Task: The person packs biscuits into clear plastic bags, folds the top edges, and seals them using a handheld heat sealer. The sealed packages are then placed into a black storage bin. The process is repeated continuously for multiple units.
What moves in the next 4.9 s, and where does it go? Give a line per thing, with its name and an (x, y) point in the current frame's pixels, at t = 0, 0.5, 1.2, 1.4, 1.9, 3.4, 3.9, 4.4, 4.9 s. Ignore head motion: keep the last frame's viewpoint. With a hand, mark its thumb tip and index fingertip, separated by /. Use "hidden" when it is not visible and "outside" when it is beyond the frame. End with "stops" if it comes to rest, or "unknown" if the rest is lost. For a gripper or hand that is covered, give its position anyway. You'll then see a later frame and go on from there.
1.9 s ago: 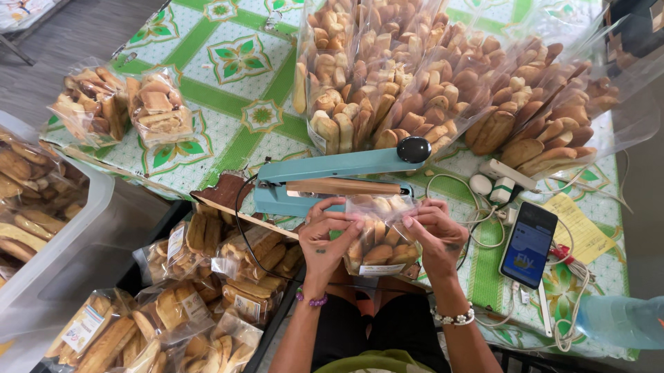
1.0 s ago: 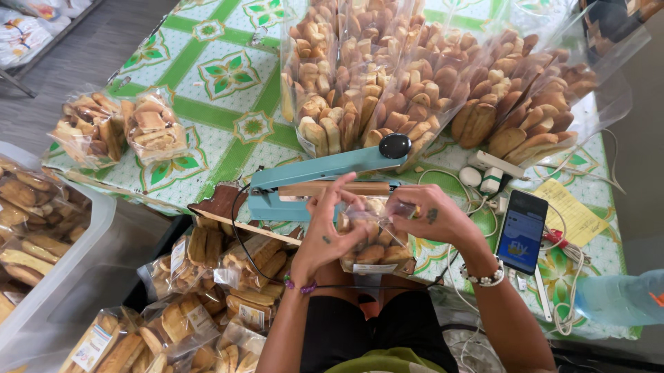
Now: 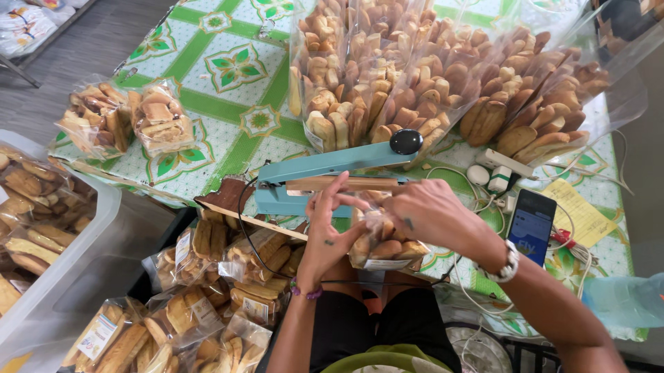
clear bag of biscuits: (386, 238) (412, 295) (365, 235) (361, 237) (358, 237) (359, 246) stops
teal heat sealer: (332, 182) (332, 182) (332, 182) (332, 182) (332, 182) (345, 191) stops
left hand: (372, 224)/(343, 173) (364, 267)/(394, 247) (321, 232)/(360, 227) (316, 230)/(351, 223) (316, 228)/(348, 222) (317, 233)/(339, 226) stops
right hand: (401, 217)/(403, 214) (440, 243)/(436, 239) (367, 173)/(360, 171) (349, 176)/(350, 177) (358, 159)/(344, 164) (393, 167)/(382, 169) stops

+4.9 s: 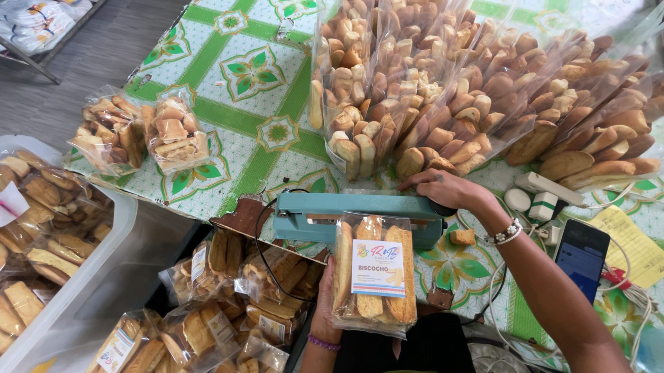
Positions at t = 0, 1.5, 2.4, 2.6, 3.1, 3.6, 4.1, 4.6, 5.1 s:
clear bag of biscuits: (375, 271) (388, 295) (407, 267) (406, 265) (413, 252) (245, 307) (227, 312) stops
left hand: (330, 256)/(351, 248) (340, 304)/(366, 268) (407, 282)/(392, 278) (407, 291)/(380, 281) (412, 340)/(358, 270) (248, 345)/(199, 360) (266, 310)/(265, 304) (215, 371)/(220, 288) (210, 367)/(283, 288)
right hand: (419, 190)/(401, 192) (399, 258)/(392, 240) (426, 274)/(449, 263) (426, 280)/(465, 264) (440, 334)/(441, 272) (268, 353)/(253, 314) (312, 268)/(315, 268) (352, 123)/(352, 105) (283, 267)/(277, 260)

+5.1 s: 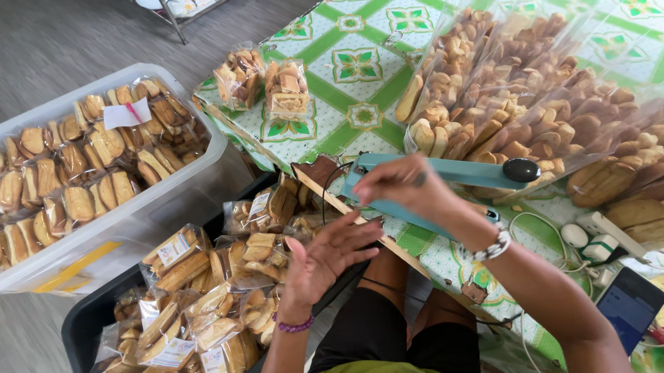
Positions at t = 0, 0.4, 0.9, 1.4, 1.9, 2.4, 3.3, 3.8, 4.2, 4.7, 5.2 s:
clear bag of biscuits: (436, 130) (436, 130) (436, 130) (436, 130) (451, 121) (467, 202) (497, 274) (492, 275) (484, 271) (498, 261) (495, 260)
left hand: (289, 239)/(356, 210) (291, 234)/(356, 214) (381, 254)/(366, 206) (380, 254)/(364, 216) (374, 258)/(361, 231) (434, 262)/(401, 143) (488, 228)/(498, 217) (483, 229)/(485, 217) (480, 227)/(480, 213) (496, 268)/(501, 243) (496, 263)/(502, 244)
right hand: (363, 191)/(358, 187) (364, 219)/(356, 204) (377, 188)/(377, 179) (412, 150)/(397, 141) (465, 61)/(466, 67) (592, 97)/(581, 114) (549, 254)/(538, 236) (539, 247)/(540, 242) (548, 251)/(560, 247) (534, 280)/(526, 252) (533, 279)/(520, 256)

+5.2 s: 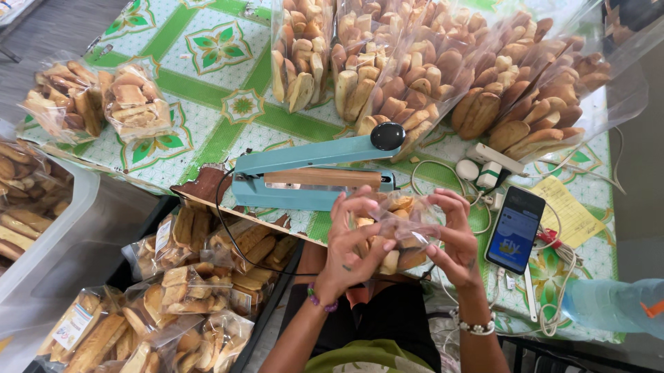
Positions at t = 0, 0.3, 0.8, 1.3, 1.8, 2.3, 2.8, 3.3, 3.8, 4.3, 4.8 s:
left hand: (391, 244)/(391, 224) (382, 228)/(381, 220) (376, 230)/(368, 220) (398, 235)/(381, 201) (403, 239)/(399, 200) (371, 221)/(373, 199) (367, 211)/(364, 207) (375, 226)/(378, 214) (368, 224)/(367, 210) (375, 225)/(345, 183) (402, 231)/(398, 217)
right hand: (426, 248)/(414, 226) (423, 228)/(421, 220) (421, 229)/(432, 225) (427, 226)/(446, 203) (419, 240)/(438, 194) (463, 234)/(471, 200) (446, 212)/(453, 208) (428, 225)/(430, 216) (426, 223)/(427, 214) (439, 219)/(454, 214) (430, 239)/(455, 201)

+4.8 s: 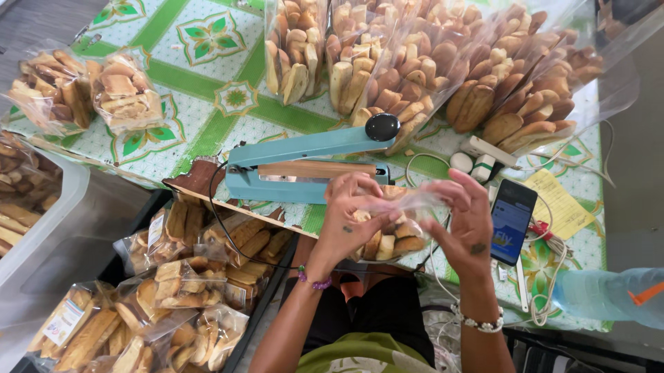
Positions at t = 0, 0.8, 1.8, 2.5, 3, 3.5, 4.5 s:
clear bag of biscuits: (389, 226) (389, 227) (385, 226) (389, 256) (341, 224) (338, 225) (343, 230)
left hand: (396, 218)/(391, 203) (398, 220)/(395, 203) (386, 215)/(374, 176) (350, 237)/(380, 230) (304, 208)/(330, 205) (303, 210)/(325, 207) (306, 212)/(328, 211)
right hand: (424, 225)/(448, 187) (426, 227)/(449, 190) (398, 216)/(400, 206) (390, 195)/(391, 193) (345, 147)/(340, 146) (331, 169)/(325, 143) (357, 135)/(356, 137)

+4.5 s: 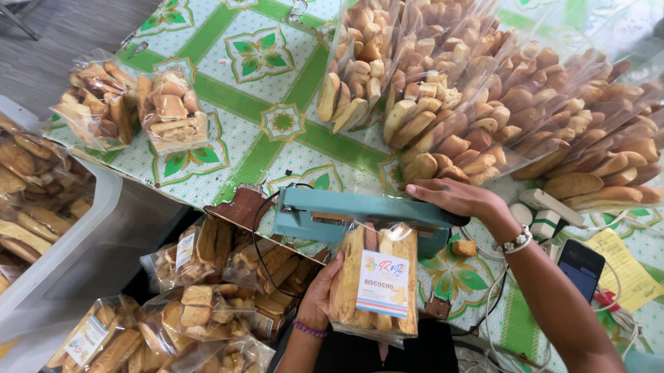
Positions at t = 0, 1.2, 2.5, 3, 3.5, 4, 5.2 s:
clear bag of biscuits: (377, 278) (372, 280) (369, 276) (368, 290) (400, 337) (411, 294) (250, 322)
left hand: (340, 255)/(361, 254) (337, 257)/(358, 256) (334, 254)/(353, 250) (332, 282)/(355, 262) (352, 324)/(388, 242) (399, 282)/(395, 277) (199, 359)/(225, 314)
right hand: (409, 188)/(402, 184) (404, 196)/(405, 192) (402, 198)/(406, 195) (407, 168)/(404, 146) (428, 306)/(431, 299) (424, 283)/(429, 277) (270, 351)/(270, 286)

